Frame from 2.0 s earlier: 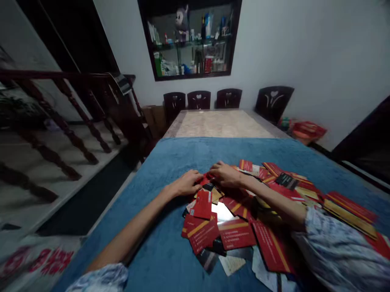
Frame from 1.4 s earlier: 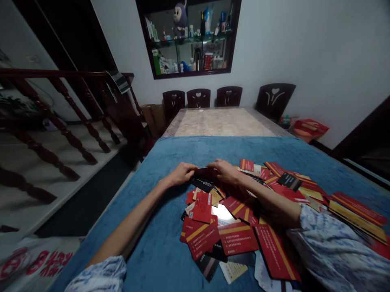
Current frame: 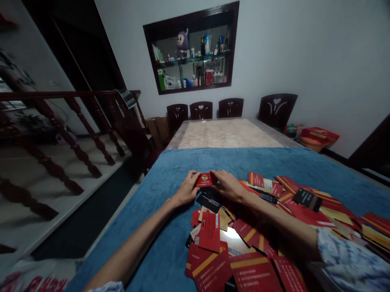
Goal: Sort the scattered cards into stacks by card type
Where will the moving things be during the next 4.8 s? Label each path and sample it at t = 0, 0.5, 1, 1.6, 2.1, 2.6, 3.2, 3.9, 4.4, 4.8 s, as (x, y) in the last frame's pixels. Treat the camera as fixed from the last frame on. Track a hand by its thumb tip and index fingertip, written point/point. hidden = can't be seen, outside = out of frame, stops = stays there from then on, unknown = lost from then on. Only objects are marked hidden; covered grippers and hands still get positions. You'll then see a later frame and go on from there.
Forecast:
red card with round emblem: (205, 180) (192, 163) stops
black card with white text: (209, 202) (209, 202) (209, 202) (209, 202) (209, 202) (209, 202) (211, 202) (207, 204) (206, 197) (205, 194)
left hand: (197, 188)/(203, 174) (185, 169)/(191, 160) (184, 166)/(188, 163) (184, 166)/(189, 164) (185, 166)/(189, 160) (194, 185)/(204, 179) (198, 205)/(211, 195) (200, 204)/(210, 199) (198, 195)/(205, 196) (195, 199)/(203, 189)
right hand: (212, 186)/(209, 173) (197, 168)/(198, 162) (194, 166)/(196, 162) (193, 165)/(196, 162) (199, 166)/(197, 158) (211, 176)/(205, 167) (215, 208)/(209, 200) (214, 210)/(209, 207) (216, 197)/(210, 198) (219, 199)/(210, 194)

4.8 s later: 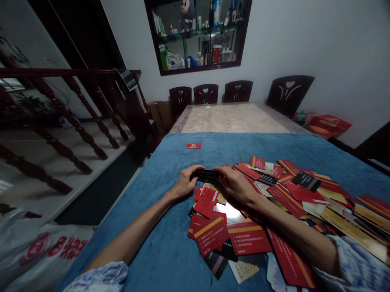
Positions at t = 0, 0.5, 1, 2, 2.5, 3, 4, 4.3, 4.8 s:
black card with white text: (207, 174) (208, 174) (208, 172) (195, 160) (191, 154) stops
left hand: (196, 178)/(204, 169) (197, 180)/(204, 167) (198, 180)/(203, 164) (187, 166)/(193, 155) (183, 159)/(190, 151) (184, 158)/(188, 152) (183, 157)/(187, 152) (182, 157)/(186, 151) (185, 169)/(190, 163)
right hand: (220, 177)/(211, 173) (218, 179)/(212, 170) (218, 180)/(213, 165) (201, 166)/(202, 158) (196, 159)/(197, 152) (195, 158)/(197, 153) (195, 157)/(197, 152) (198, 158)/(197, 150) (206, 163)/(201, 164)

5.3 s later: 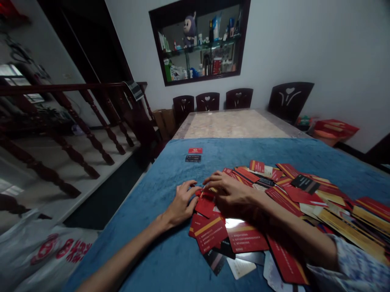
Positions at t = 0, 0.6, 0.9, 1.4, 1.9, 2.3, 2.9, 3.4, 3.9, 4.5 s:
red card with round emblem: (205, 204) (203, 203) (201, 201) (201, 195) (199, 190) (199, 190) (199, 186) (201, 177) (198, 163) (196, 151)
left hand: (196, 197)/(203, 190) (203, 212)/(206, 201) (199, 210)/(204, 198) (192, 195)/(197, 199) (189, 194)/(195, 187) (189, 194)/(195, 187) (190, 192)/(196, 180) (195, 185)/(199, 170) (192, 170)/(196, 159) (189, 156)/(192, 150)
right hand: (213, 195)/(203, 194) (212, 204)/(205, 201) (210, 203)/(205, 199) (209, 190)/(204, 194) (214, 190)/(202, 183) (213, 192)/(202, 186) (211, 192)/(202, 178) (210, 184)/(205, 170) (206, 169)/(203, 159) (201, 156)/(201, 150)

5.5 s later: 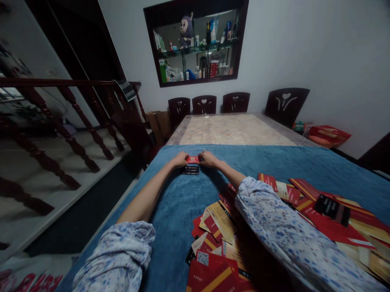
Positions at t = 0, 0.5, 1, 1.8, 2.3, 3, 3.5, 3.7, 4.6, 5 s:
gold card with black stripe: (223, 220) (223, 220) (223, 220) (223, 220) (225, 222) (216, 217) (215, 218) (215, 218) (213, 201) (214, 197)
right hand: (198, 163)/(199, 161) (197, 163)/(197, 159) (199, 162)/(197, 157) (214, 183)/(209, 186) (226, 200)/(219, 203) (225, 233)/(220, 218) (224, 229)/(221, 221) (224, 226)/(223, 223) (224, 208)/(222, 208) (221, 207)/(217, 205)

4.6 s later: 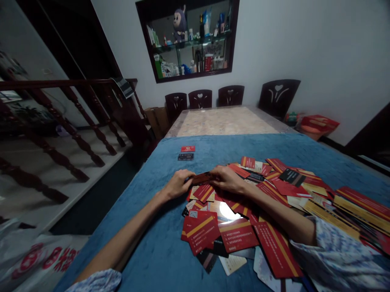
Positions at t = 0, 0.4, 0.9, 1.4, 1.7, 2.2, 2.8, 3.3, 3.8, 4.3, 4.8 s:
gold card with black stripe: (203, 178) (204, 173) (205, 170) (203, 175) (202, 175) (200, 174) (184, 166) stops
left hand: (192, 179)/(198, 179) (195, 177)/(198, 178) (201, 176)/(200, 177) (194, 177)/(196, 169) (197, 182)/(202, 172) (192, 178)/(196, 168) (178, 173)/(181, 159) (176, 171)/(180, 165) (177, 172)/(180, 167) (176, 172)/(180, 166) (176, 172)/(179, 162)
right hand: (211, 181)/(210, 182) (207, 179)/(205, 179) (206, 178)/(202, 174) (211, 174)/(207, 173) (211, 175)/(206, 173) (209, 178)/(205, 168) (192, 174)/(191, 164) (187, 172)/(188, 164) (187, 172)/(190, 167) (187, 172)/(190, 168) (191, 170)/(190, 162)

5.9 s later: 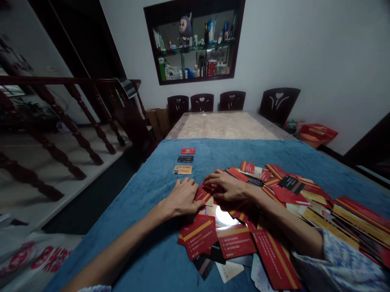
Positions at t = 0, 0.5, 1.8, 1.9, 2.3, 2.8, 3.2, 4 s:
red card with gold stripe: (203, 195) (204, 196) (200, 185) (200, 185) (199, 183) (199, 180) (202, 178) (206, 156)
left hand: (204, 202)/(197, 197) (202, 205)/(197, 202) (191, 186)/(195, 191) (192, 185)/(195, 191) (190, 182)/(196, 176) (192, 186)/(197, 175) (194, 185)/(200, 171) (201, 161)/(203, 152)
right hand: (214, 195)/(204, 191) (212, 194)/(206, 194) (211, 184)/(204, 179) (211, 184)/(204, 179) (210, 185)/(203, 175) (210, 185)/(204, 173) (212, 183)/(205, 171) (215, 160)/(213, 154)

